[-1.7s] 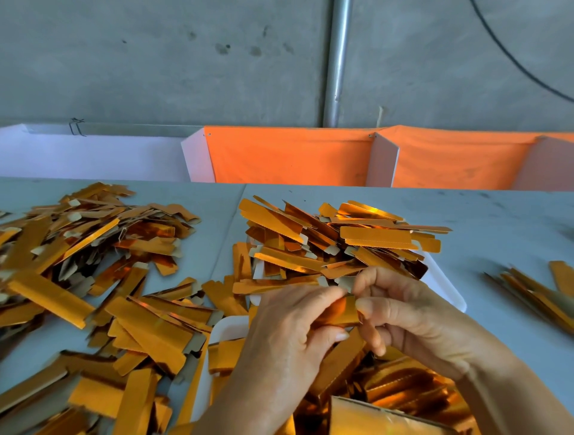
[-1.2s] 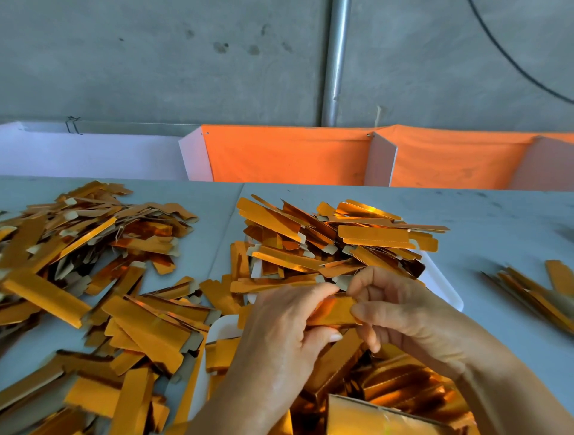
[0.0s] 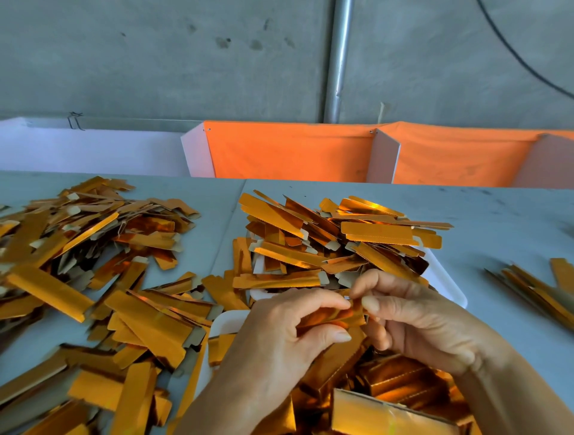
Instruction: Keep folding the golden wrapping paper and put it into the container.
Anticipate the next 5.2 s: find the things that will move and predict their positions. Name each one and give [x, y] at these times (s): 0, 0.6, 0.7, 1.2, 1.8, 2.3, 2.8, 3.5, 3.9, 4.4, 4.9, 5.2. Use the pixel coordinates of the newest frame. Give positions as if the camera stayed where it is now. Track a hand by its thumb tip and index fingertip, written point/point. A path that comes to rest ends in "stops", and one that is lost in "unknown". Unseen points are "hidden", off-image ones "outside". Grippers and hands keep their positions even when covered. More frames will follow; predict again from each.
golden foil paper box: [334, 316] [339, 318] [341, 312] [344, 261] [352, 294] [353, 301] [351, 298] [349, 301] [352, 304] [352, 308] [344, 309] [346, 308]
left hand: [357, 335]/[363, 303] [365, 338]/[363, 287] [367, 333]/[371, 276] [363, 302]/[341, 239] [340, 289]/[355, 261] [389, 332]/[357, 264] [372, 312]/[368, 273] [357, 312]/[362, 269] [358, 317]/[363, 269] [362, 322]/[366, 273] [362, 325]/[360, 285] [361, 325]/[367, 295]
right hand: [370, 310]/[352, 297] [373, 310]/[352, 294] [377, 299]/[346, 294] [361, 334]/[348, 300] [368, 259]/[353, 263] [374, 269]/[353, 268] [388, 290]/[365, 278] [369, 301]/[368, 290] [378, 283]/[362, 292] [365, 311]/[360, 296] [362, 310]/[359, 296] [370, 299]/[362, 294]

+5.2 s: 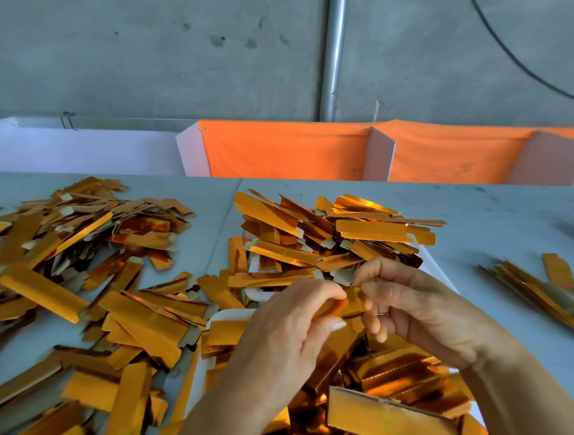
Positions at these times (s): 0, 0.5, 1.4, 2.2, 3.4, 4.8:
golden foil paper box: [339, 306] [342, 303] [300, 329] [317, 333] hidden hidden
golden foil paper box: [375, 257] [375, 257] [375, 257] [370, 251] [329, 264] [363, 293]
left hand: [354, 322]/[360, 292] [358, 317]/[360, 295] [328, 321]/[322, 295] [319, 285]/[327, 281] [311, 274]/[325, 223] [357, 303]/[349, 261]
right hand: [362, 296]/[355, 292] [372, 291]/[353, 283] [406, 252]/[398, 259] [366, 269]/[363, 276] [349, 248]/[329, 248] [371, 287]/[359, 280]

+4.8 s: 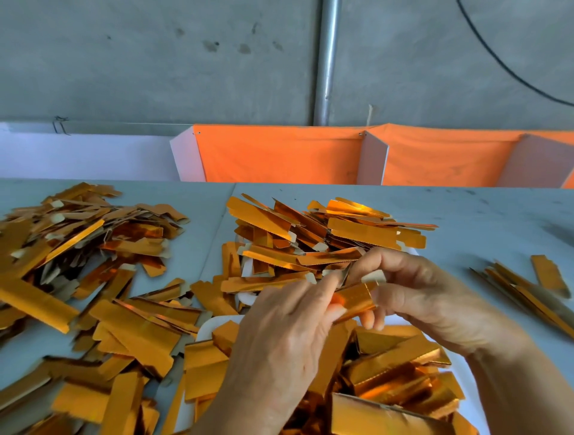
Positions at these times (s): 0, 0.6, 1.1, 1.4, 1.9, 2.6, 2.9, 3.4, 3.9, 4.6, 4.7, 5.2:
golden foil paper box: [352, 300] [337, 298] [342, 291] [344, 296] [331, 297] [323, 301] [336, 292] [346, 288] [336, 287] [329, 308] [324, 301] [317, 300]
left hand: [347, 309]/[339, 267] [347, 307]/[339, 277] [350, 306]/[358, 266] [362, 317]/[357, 256] [347, 311]/[352, 270] [344, 323]/[339, 277] [343, 310]/[335, 267] [345, 298]/[336, 276] [342, 297]/[343, 262] [356, 328]/[341, 289] [346, 319]/[333, 283] [337, 318]/[328, 281]
right hand: [361, 293]/[350, 286] [363, 279]/[346, 279] [368, 280]/[352, 271] [372, 284]/[358, 277] [370, 291]/[364, 279] [368, 291]/[357, 281] [362, 301]/[359, 288] [371, 287]/[365, 280] [379, 258]/[363, 262] [352, 307]/[363, 296] [354, 288]/[353, 284] [357, 301]/[360, 290]

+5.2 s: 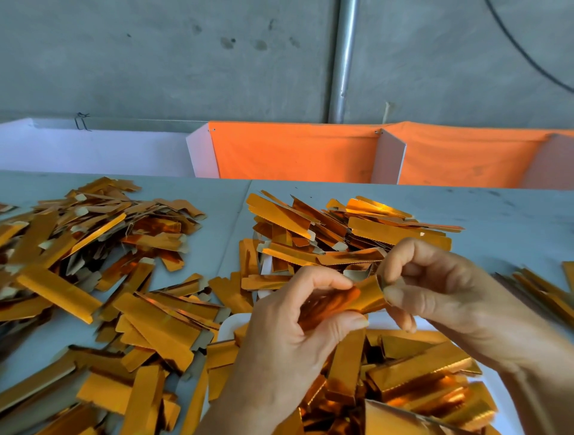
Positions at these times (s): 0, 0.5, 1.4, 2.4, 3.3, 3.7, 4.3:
golden foil paper box: [348, 302] [349, 299] [355, 308] [357, 307] [362, 307] [357, 267] [368, 277]
left hand: [372, 322]/[360, 283] [374, 317]/[364, 284] [374, 326]/[368, 286] [373, 325]/[371, 291] [386, 327]/[375, 267] [359, 304]/[373, 232] [413, 307]/[385, 235]
right hand: [394, 305]/[394, 293] [409, 285]/[377, 270] [391, 311]/[386, 289] [396, 295]/[380, 282] [398, 275]/[372, 287] [391, 329]/[369, 297] outside

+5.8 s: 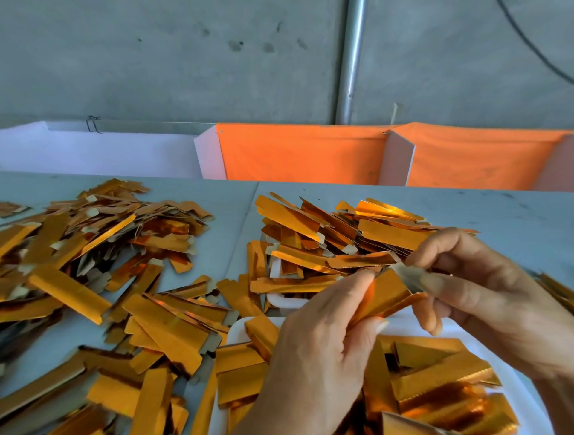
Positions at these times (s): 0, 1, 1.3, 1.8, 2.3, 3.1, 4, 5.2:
golden foil paper box: [384, 295] [392, 290] [394, 292] [379, 307] [364, 292] [366, 301] [386, 295] [378, 303]
left hand: [398, 320]/[385, 256] [387, 305]/[393, 260] [382, 307]/[398, 261] [393, 321]/[395, 284] [375, 311]/[378, 264] [394, 318]/[381, 264] [372, 310]/[390, 263] [387, 315]/[393, 304]
right hand: [434, 281]/[413, 271] [430, 287]/[405, 275] [434, 292]/[410, 282] [406, 296]/[414, 292] [394, 302]/[381, 295] [400, 301]/[384, 292] [410, 289]/[390, 284] [414, 314]/[394, 288]

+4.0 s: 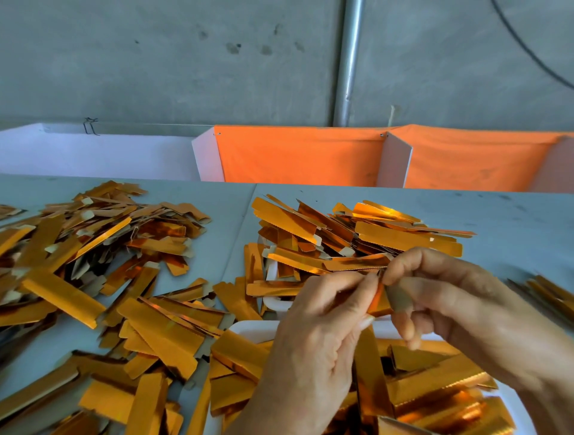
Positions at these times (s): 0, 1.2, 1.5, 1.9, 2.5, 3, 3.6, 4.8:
golden foil paper box: [380, 299] [372, 307] [371, 305] [364, 307] [368, 310] [382, 309] [375, 312] [361, 382]
left hand: [367, 313]/[384, 266] [381, 319]/[387, 307] [380, 321]/[381, 298] [379, 326]/[376, 299] [385, 330]/[379, 301] [379, 322]/[385, 303] [392, 320]/[386, 291] [339, 286]/[345, 294]
right hand: [404, 292]/[384, 287] [408, 318]/[388, 292] [392, 306]/[386, 294] [379, 308]/[382, 295] [386, 307]/[385, 298] [401, 310]/[379, 291] [404, 298]/[384, 289] [397, 274]/[392, 280]

